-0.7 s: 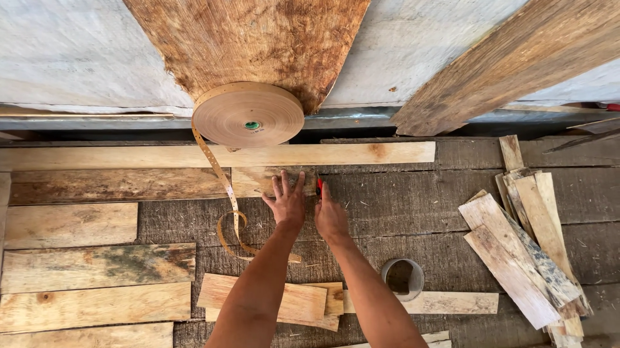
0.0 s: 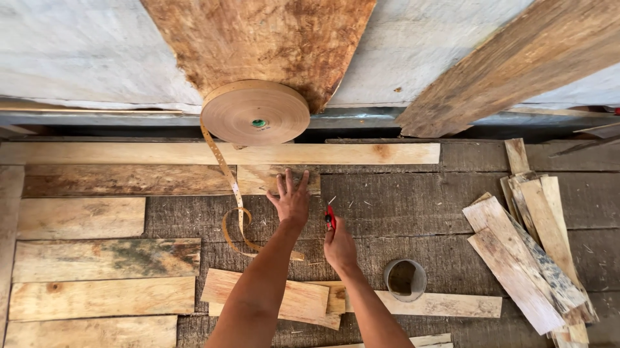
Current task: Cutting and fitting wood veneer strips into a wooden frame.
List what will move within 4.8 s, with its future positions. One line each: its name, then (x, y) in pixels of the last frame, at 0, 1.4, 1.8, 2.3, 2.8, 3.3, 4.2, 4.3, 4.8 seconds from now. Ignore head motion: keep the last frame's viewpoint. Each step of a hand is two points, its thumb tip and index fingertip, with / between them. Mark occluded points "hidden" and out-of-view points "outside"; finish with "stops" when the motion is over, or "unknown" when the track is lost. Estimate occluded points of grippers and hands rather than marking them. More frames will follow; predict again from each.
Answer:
red utility knife: (329, 218) (338, 241) (338, 241) (338, 241) (338, 241) (340, 245) (309, 304) (309, 304) (332, 291)
loose length of brown paper tape: (239, 213) (233, 229) (251, 209) (287, 169) (330, 202) stops
left hand: (307, 194)/(306, 170) (249, 245)/(229, 235) (270, 220)/(263, 210) (296, 178)/(291, 161) (284, 192)/(283, 178) (271, 260)/(264, 269) (274, 305)/(268, 290) (272, 305)/(267, 289) (270, 292)/(265, 274)
right hand: (331, 228)/(334, 220) (283, 261)/(292, 240) (284, 238)/(283, 232) (326, 170)/(322, 171) (350, 180)/(353, 175) (337, 254)/(348, 243) (306, 330)/(309, 289) (305, 325)/(309, 290) (327, 284)/(329, 278)

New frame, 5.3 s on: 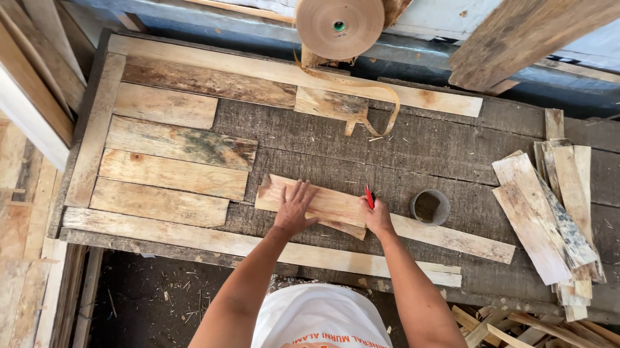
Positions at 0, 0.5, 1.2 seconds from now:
red utility knife: (369, 199) (366, 204) (358, 206)
short pinkish veneer strip: (318, 201) (308, 203) (304, 205)
left hand: (320, 220)/(315, 187) (306, 220)/(312, 192) (305, 225)/(309, 195)

